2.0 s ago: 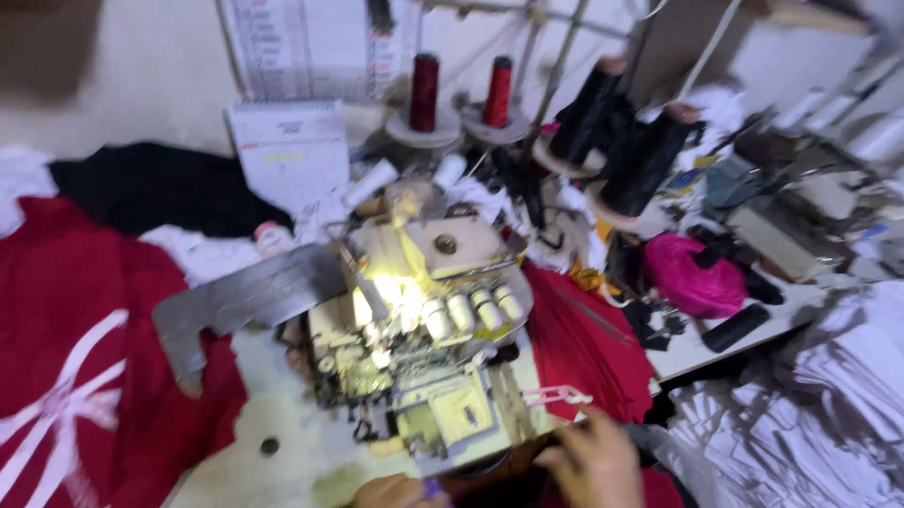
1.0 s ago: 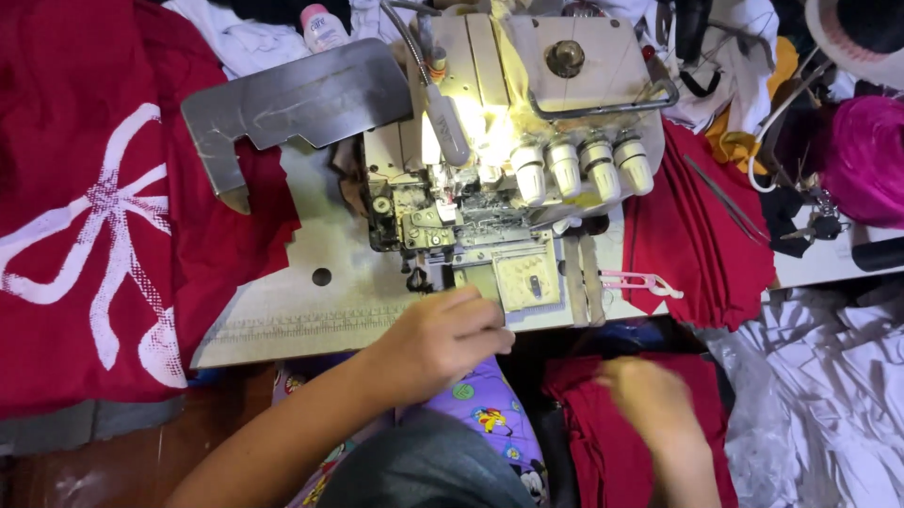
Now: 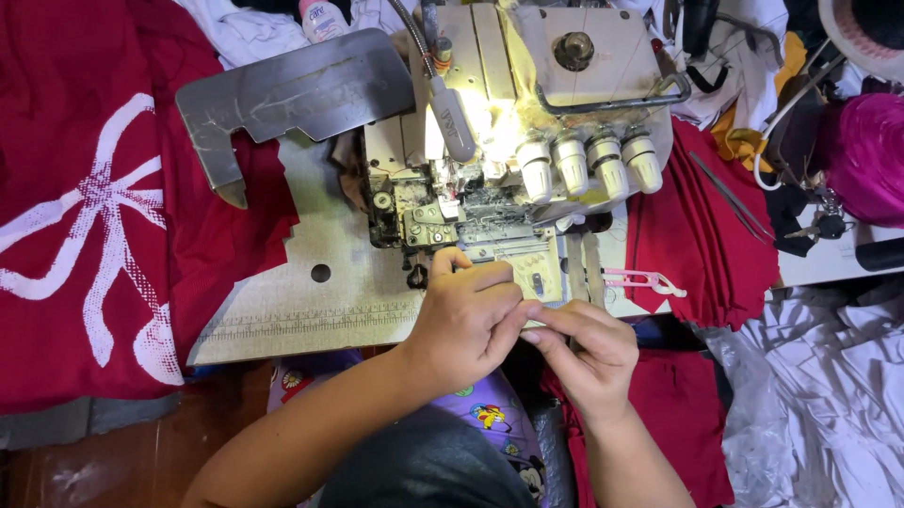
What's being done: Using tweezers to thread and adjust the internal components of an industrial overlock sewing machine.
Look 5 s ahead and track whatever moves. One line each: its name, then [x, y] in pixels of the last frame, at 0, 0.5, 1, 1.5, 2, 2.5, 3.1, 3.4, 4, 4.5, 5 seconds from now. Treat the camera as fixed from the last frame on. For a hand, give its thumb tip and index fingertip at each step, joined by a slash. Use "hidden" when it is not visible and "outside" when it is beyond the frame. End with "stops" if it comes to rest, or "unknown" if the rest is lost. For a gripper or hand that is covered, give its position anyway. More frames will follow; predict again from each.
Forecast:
metal tweezers: [732, 198] [732, 198] [732, 198] [732, 198] [727, 190] [767, 236] [582, 285] [574, 303] [564, 315] [575, 290] [583, 269]
left hand: [533, 306]/[506, 322] [521, 314]/[532, 298] [502, 303]/[512, 320] [541, 377]/[548, 374] [472, 336]/[481, 336] [421, 313]/[426, 310] [426, 314]/[427, 311] [455, 295]/[460, 294] [468, 286]/[470, 288] [352, 263]/[346, 256] [363, 257]/[366, 251]
right hand: [525, 331]/[529, 315] [544, 317]/[544, 313] [546, 302]/[540, 295] [554, 380]/[532, 362] [737, 214]/[740, 196] [757, 258]/[763, 244] [553, 304]/[568, 291] [553, 324]/[587, 308] [545, 328]/[576, 323] [784, 449]/[794, 455] [552, 264]/[576, 277]

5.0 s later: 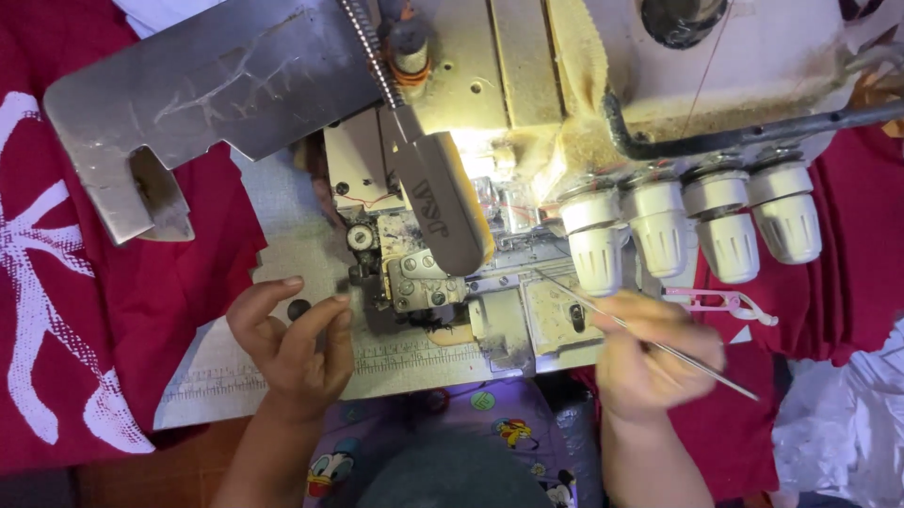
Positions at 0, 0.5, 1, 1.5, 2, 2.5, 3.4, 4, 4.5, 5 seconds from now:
metal tweezers: [647, 336] [614, 310] [591, 310] [578, 308] [569, 306] [589, 305] [611, 307] [764, 404] outside outside
left hand: [344, 307]/[346, 300] [351, 299]/[355, 296] [349, 299]/[360, 298] [344, 299]/[361, 298] [338, 299]/[356, 298] [344, 300]/[355, 299] [342, 310]/[347, 309] [463, 409]/[484, 384] [419, 372]/[439, 337] [419, 372]/[440, 342]
right hand: [599, 310]/[632, 334] [542, 280]/[573, 293] [532, 295]/[559, 298] [532, 288]/[564, 299] [540, 292]/[573, 299] [554, 288]/[589, 296] [578, 282]/[609, 298] [744, 395]/[778, 386] outside outside

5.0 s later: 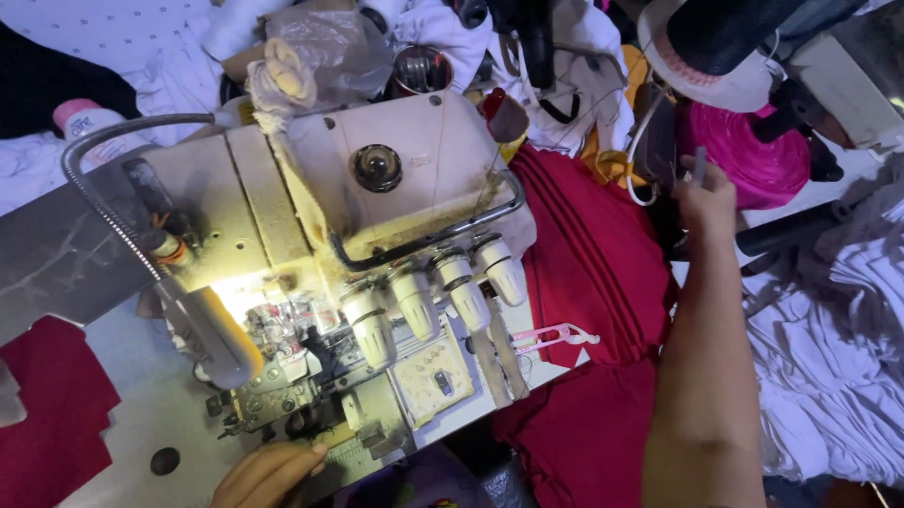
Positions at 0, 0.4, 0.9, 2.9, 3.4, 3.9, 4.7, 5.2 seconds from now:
metal tweezers: [698, 169] [655, 320] [491, 470] [420, 369] [423, 364] [427, 360] [412, 369] [442, 430]
left hand: [310, 486]/[327, 447] [319, 476]/[330, 470] [362, 466]/[371, 458] outside [137, 506]/outside [147, 503]/outside [153, 501]/outside [354, 495]/[331, 476]
right hand: [679, 189]/[681, 162] [651, 335]/[645, 311] [482, 479]/[508, 457] [384, 350]/[399, 367] [391, 354]/[417, 350] [400, 352]/[428, 348] [383, 364]/[395, 364] [440, 431]/[451, 424]

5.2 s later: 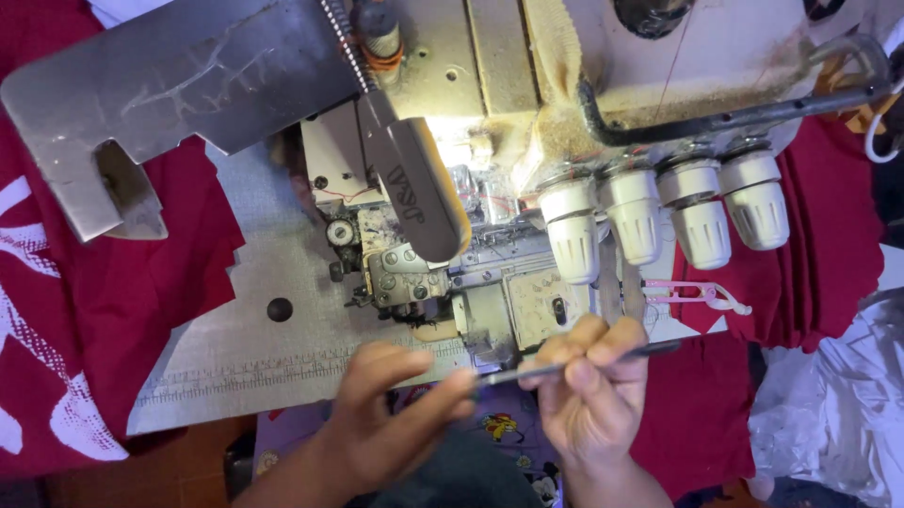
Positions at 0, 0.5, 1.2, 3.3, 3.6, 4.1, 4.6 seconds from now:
metal tweezers: [579, 363] [666, 385] [565, 322] hidden [762, 345] [605, 417] [581, 325]
black sewing thread: hidden [466, 372] [477, 386] [475, 365] [475, 358] [476, 347] [477, 335]
left hand: [462, 396]/[449, 373] [505, 478]/[502, 467] outside [490, 507]/[507, 483] [497, 386]/[514, 388] [504, 359]/[522, 357] [380, 361]/[382, 354]
right hand: [576, 363]/[592, 360] [666, 387]/[693, 382] [519, 298]/[552, 308] [832, 78]/[858, 54] [749, 332]/[794, 345] [591, 414]/[635, 425] [571, 313]/[605, 330]

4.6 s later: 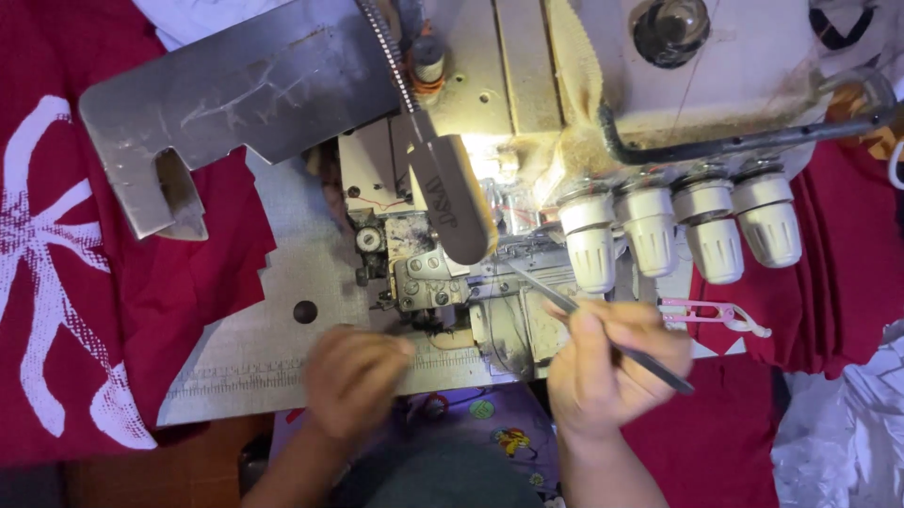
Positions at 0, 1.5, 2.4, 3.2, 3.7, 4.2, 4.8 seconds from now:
metal tweezers: [597, 325] [563, 319] [549, 328] [658, 421] [664, 352] hidden hidden
black sewing thread: [497, 332] [497, 327] [490, 318] [470, 372] [491, 383] [513, 394] [513, 347]
left hand: [403, 354]/[405, 347] [378, 335]/[384, 323] [381, 335]/[387, 322] [498, 463]/[503, 447] unknown
right hand: [588, 313]/[621, 330] [546, 291]/[565, 313] [524, 291]/[544, 310] [674, 421]/[694, 419] [655, 348]/[696, 347] [738, 145]/[737, 148] [842, 50]/[839, 49]

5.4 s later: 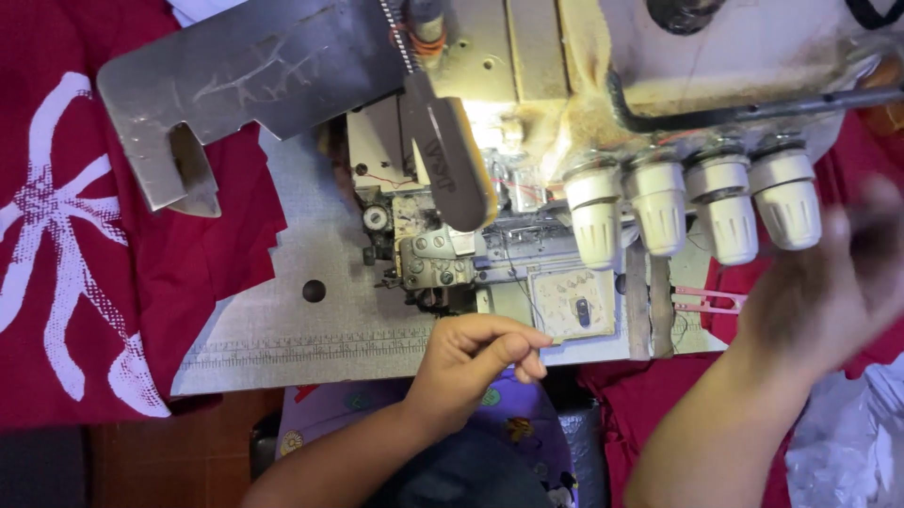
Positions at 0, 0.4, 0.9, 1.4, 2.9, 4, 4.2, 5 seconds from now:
metal tweezers: hidden [646, 409] [640, 404] [602, 305] [589, 299] [606, 309] [601, 305] [615, 306]
black sewing thread: [525, 294] [513, 285] [514, 280] hidden hidden hidden hidden hidden
left hand: [529, 342]/[548, 344] [537, 337]/[555, 337] [532, 356]/[537, 300] [453, 355]/[458, 336] [448, 347]/[456, 335] [451, 345]/[455, 333] stops
right hand: [836, 215]/[878, 194] [632, 412]/[687, 422] [621, 390]/[686, 428] [588, 295]/[630, 323] [580, 299]/[621, 319] [599, 307]/[640, 331] [594, 299]/[630, 326] [611, 307]/[650, 327]

